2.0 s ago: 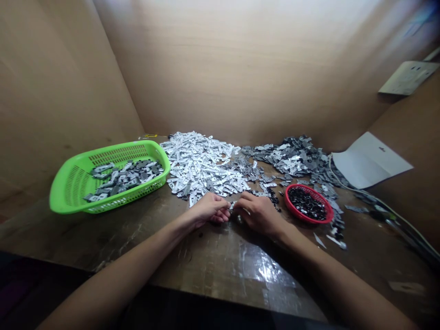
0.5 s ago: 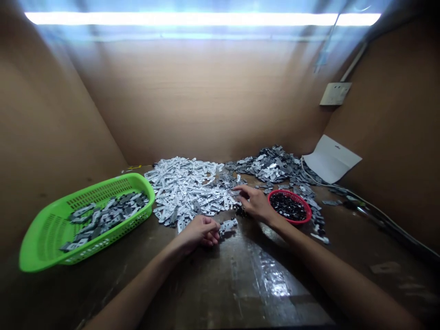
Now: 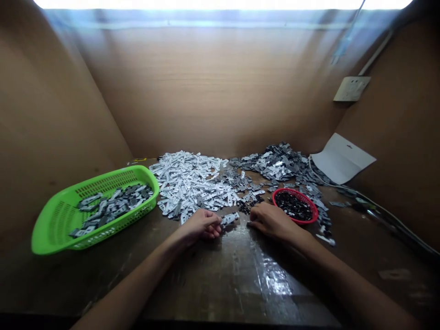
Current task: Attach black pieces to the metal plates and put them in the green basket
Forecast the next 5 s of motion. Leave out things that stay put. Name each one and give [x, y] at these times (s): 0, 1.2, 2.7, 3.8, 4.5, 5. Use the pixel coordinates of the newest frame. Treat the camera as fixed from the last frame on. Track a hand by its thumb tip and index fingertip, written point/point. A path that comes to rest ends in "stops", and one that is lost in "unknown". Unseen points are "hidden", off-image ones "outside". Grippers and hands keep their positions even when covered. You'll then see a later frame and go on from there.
grey metal plate: [230, 219] [233, 229] [232, 228] [232, 226] [229, 220] hidden
left hand: [224, 220]/[220, 226] [227, 228]/[226, 232] [227, 227]/[225, 232] [226, 223]/[224, 228] [226, 218]/[226, 221] [176, 183]/[180, 179]
right hand: [254, 223]/[252, 220] [242, 220]/[243, 219] [240, 221]/[241, 220] [243, 218]/[247, 229] [241, 216]/[237, 219] [250, 208]/[246, 201]

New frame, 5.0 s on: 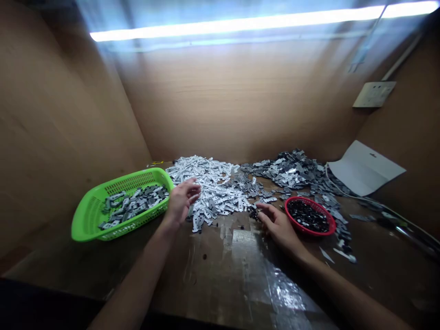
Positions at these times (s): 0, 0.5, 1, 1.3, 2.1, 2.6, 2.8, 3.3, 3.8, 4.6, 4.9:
grey metal plate: hidden [212, 206] [248, 228] [247, 227] [246, 228] [249, 236] [250, 239] [247, 236] [242, 227] [236, 223] [236, 221]
left hand: [191, 185]/[194, 182] [220, 214]/[220, 201] [247, 237]/[249, 212] [245, 226]/[240, 230] [241, 229]/[238, 235] [242, 237]/[239, 241] [242, 242]/[240, 245] [241, 240]/[238, 243] [236, 230]/[234, 234] [233, 225]/[231, 229] [231, 225]/[231, 228]
right hand: [261, 214]/[257, 206] [263, 217]/[258, 209] [256, 227]/[250, 221] [255, 221]/[251, 216] [261, 218]/[260, 218] [258, 219]/[252, 216] [256, 219]/[248, 215] [244, 218]/[241, 217] [250, 215]/[248, 213] [248, 222]/[245, 219] [247, 219]/[247, 218]

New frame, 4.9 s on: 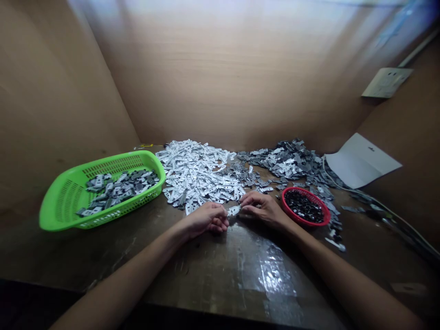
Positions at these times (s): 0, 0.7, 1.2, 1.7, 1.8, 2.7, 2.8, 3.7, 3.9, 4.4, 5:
grey metal plate: [233, 211] [233, 209] [232, 208] [231, 208] [233, 209] [231, 218] [231, 218] [236, 211] [236, 213] [235, 227] [235, 227]
left hand: [228, 215]/[227, 218] [227, 213]/[226, 215] [223, 205]/[221, 208] [228, 212]/[225, 217] [229, 213]/[226, 219] [233, 220]/[230, 225] [233, 219]/[230, 224] [230, 213]/[228, 219] [229, 214]/[226, 220] [233, 229]/[232, 234] [234, 230]/[232, 234]
right hand: [245, 209]/[244, 208] [246, 204]/[243, 205] [242, 218]/[239, 215] [247, 212]/[246, 208] [246, 213]/[246, 209] [239, 223]/[236, 221] [239, 222]/[236, 220] [245, 203]/[250, 213] [246, 203]/[250, 210] [238, 222]/[239, 227] [238, 224]/[238, 228]

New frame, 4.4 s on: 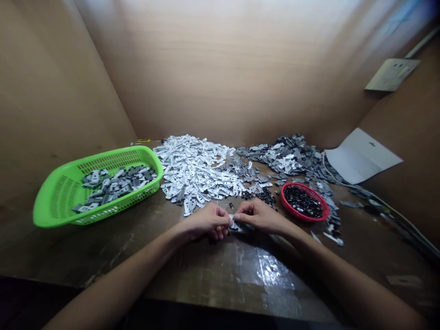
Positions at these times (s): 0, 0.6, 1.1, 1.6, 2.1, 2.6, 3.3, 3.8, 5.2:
silver slotted metal plate: hidden hidden hidden hidden [251, 192] [242, 205] [238, 214] [237, 210] [230, 214]
left hand: [231, 225]/[230, 229] [232, 225]/[230, 229] [231, 225]/[229, 229] [230, 224]/[229, 228] [230, 218]/[226, 223] [231, 215]/[229, 218] [230, 215]/[229, 219] [229, 212]/[227, 216] [237, 217]/[236, 217]
right hand: [237, 218]/[237, 222] [236, 220]/[237, 224] [248, 197]/[245, 195] [223, 191]/[224, 189] [257, 190]/[255, 185] [254, 204]/[252, 202] [246, 211]/[247, 209] [247, 207]/[247, 208] [239, 211]/[235, 212]

